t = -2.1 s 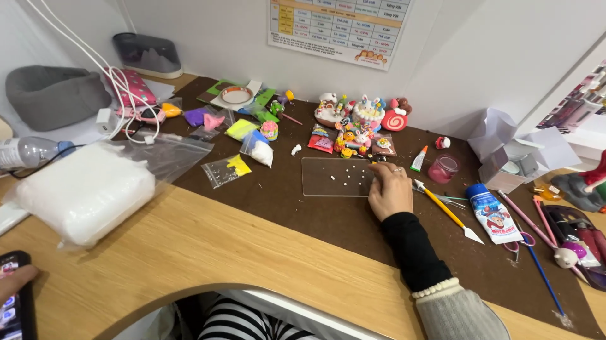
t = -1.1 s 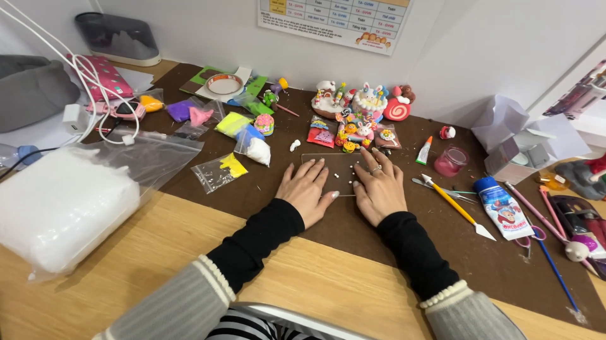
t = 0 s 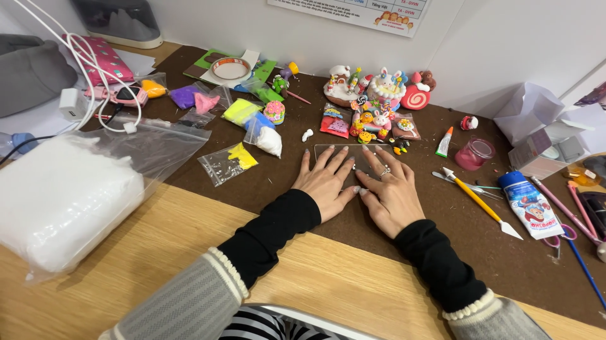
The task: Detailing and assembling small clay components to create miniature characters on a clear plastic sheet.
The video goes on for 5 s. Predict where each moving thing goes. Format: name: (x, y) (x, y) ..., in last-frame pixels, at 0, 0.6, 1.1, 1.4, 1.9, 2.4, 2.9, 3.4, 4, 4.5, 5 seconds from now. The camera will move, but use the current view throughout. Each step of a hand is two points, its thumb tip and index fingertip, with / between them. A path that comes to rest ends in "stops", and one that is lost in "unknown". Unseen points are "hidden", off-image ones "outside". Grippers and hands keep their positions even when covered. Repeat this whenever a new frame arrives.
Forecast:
left hand: (357, 188)/(351, 161) (357, 188)/(352, 162) (357, 188)/(352, 162) (357, 189)/(352, 162) (356, 189)/(353, 162) (357, 189)/(353, 162) (358, 189)/(352, 162) (359, 191)/(352, 158) (362, 193)/(357, 165) (361, 191)/(356, 164) (369, 191)/(360, 162)
right hand: (364, 193)/(355, 175) (368, 184)/(361, 161) (365, 182)/(358, 160) (369, 182)/(359, 161) (362, 189)/(362, 165) (367, 181)/(363, 156) (386, 176)/(373, 154) (374, 180)/(365, 159) (378, 187)/(367, 164) (372, 183)/(363, 163) (375, 180)/(371, 154)

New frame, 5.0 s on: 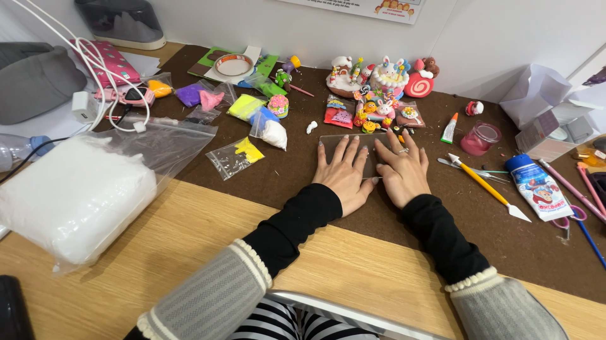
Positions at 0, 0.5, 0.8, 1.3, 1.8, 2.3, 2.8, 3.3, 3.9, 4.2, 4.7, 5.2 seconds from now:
right hand: (381, 169)/(376, 143) (381, 175)/(367, 146) (385, 176)/(374, 142) (393, 175)/(382, 141) (399, 172)/(387, 144) (389, 173)/(380, 142) (388, 173)/(370, 148) (385, 177)/(370, 150) (385, 180)/(378, 152) (379, 173)/(371, 146) (389, 195)/(381, 166) (379, 177)/(379, 152)

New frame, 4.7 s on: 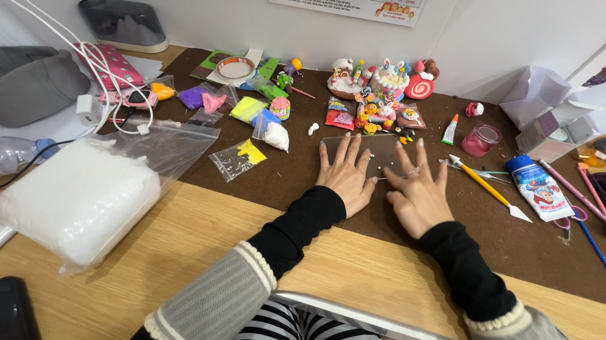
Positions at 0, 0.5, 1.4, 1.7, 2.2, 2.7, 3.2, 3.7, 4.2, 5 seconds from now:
tiny white clay flower: hidden hidden (376, 161) (376, 161) (376, 161) (376, 161) (370, 166) (366, 171) (372, 165) (372, 155)
left hand: (374, 179)/(367, 154) (373, 179)/(370, 157) (374, 180)/(371, 156) (376, 182)/(374, 158) (373, 181)/(374, 159) (361, 171)/(362, 151) (366, 163)/(364, 163) (359, 155)/(359, 154) (371, 159)/(373, 153) (376, 146)/(374, 142)
right hand: (390, 197)/(382, 168) (380, 179)/(380, 154) (390, 186)/(384, 158) (396, 180)/(390, 152) (389, 181)/(387, 151) (378, 174)/(375, 153) (374, 174)/(367, 162) (367, 182)/(366, 163) (374, 170)/(375, 163) (371, 161)/(369, 157)

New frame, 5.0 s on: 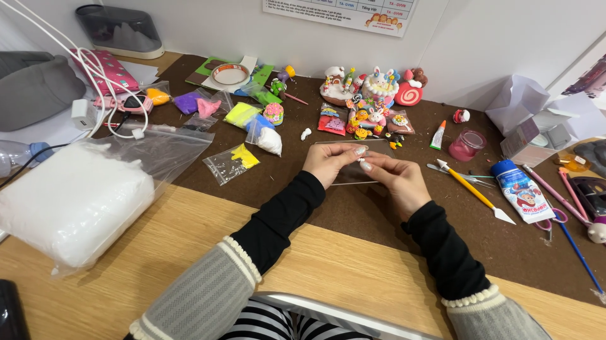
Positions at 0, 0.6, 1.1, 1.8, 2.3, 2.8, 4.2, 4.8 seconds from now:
tiny white clay flower: (362, 159) (369, 156) (364, 164) (338, 138) (350, 144) (356, 138) (350, 142) (349, 141)
left hand: (366, 150)/(364, 146) (371, 151)/(368, 147) (368, 161)/(365, 156) (339, 140)/(334, 135) (352, 145)/(351, 135) (348, 141)/(349, 131) (351, 138)/(347, 135) (349, 142)/(345, 139)
right hand: (360, 165)/(359, 160) (369, 155)/(365, 160) (357, 174)/(361, 150) (349, 149)/(352, 131) (360, 137)/(344, 158) (363, 136)/(353, 150) (358, 143)/(356, 148) (356, 142)/(356, 145)

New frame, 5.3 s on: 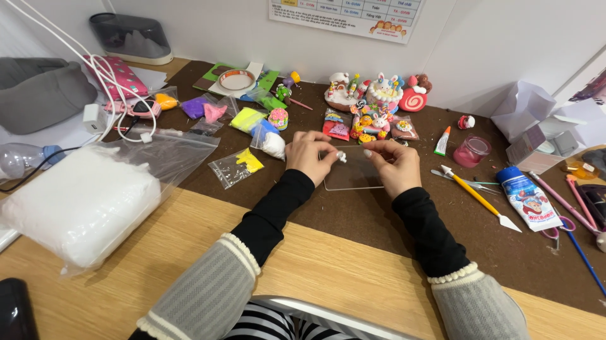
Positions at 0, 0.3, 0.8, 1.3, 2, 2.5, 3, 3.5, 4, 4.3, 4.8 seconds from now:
small lump of white clay: hidden hidden hidden (333, 128) (351, 154) (349, 156) (351, 158) (356, 155) (356, 149) (358, 149) (337, 141)
left hand: (335, 154)/(335, 155) (327, 153)/(328, 150) (312, 149)/(315, 139) (331, 136)/(335, 126) (353, 151)/(352, 145) (351, 153)/(352, 146) (350, 152)/(351, 147) (354, 156)/(353, 156) (355, 149)/(353, 152) (356, 147)/(355, 157) (340, 140)/(343, 142)
right hand: (366, 152)/(365, 145) (368, 156)/(366, 148) (334, 174)/(334, 155) (348, 165)/(354, 143) (355, 160)/(354, 158) (360, 162)/(355, 159) (361, 161)/(357, 156) (358, 158)/(360, 149) (355, 159)/(357, 143) (357, 154)/(359, 145) (374, 173)/(373, 169)

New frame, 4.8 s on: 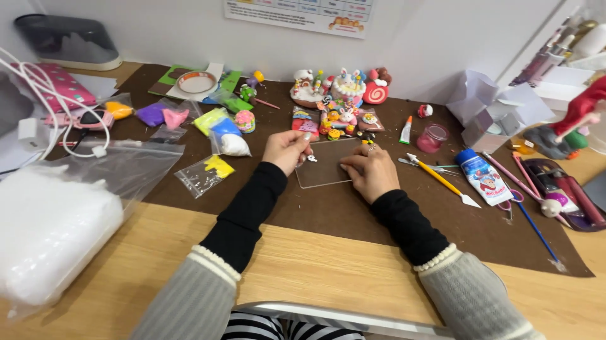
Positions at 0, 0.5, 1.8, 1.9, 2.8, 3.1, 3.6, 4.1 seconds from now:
small lump of white clay: (307, 138) (316, 136) (312, 140) (312, 143) (332, 158) (338, 156) (338, 154) (326, 152)
left hand: (310, 136)/(313, 138) (318, 135)/(318, 145) (313, 139)/(320, 144) (315, 142)/(321, 144) (332, 158)/(333, 161) (341, 153)/(337, 163) (339, 147)/(334, 164) (327, 150)/(326, 154)
right hand: (345, 166)/(344, 163) (344, 177)/(338, 163) (353, 179)/(342, 164) (355, 178)/(344, 163) (334, 168)/(336, 158) (336, 166)/(336, 163) (345, 160)/(343, 157) (362, 163)/(361, 159)

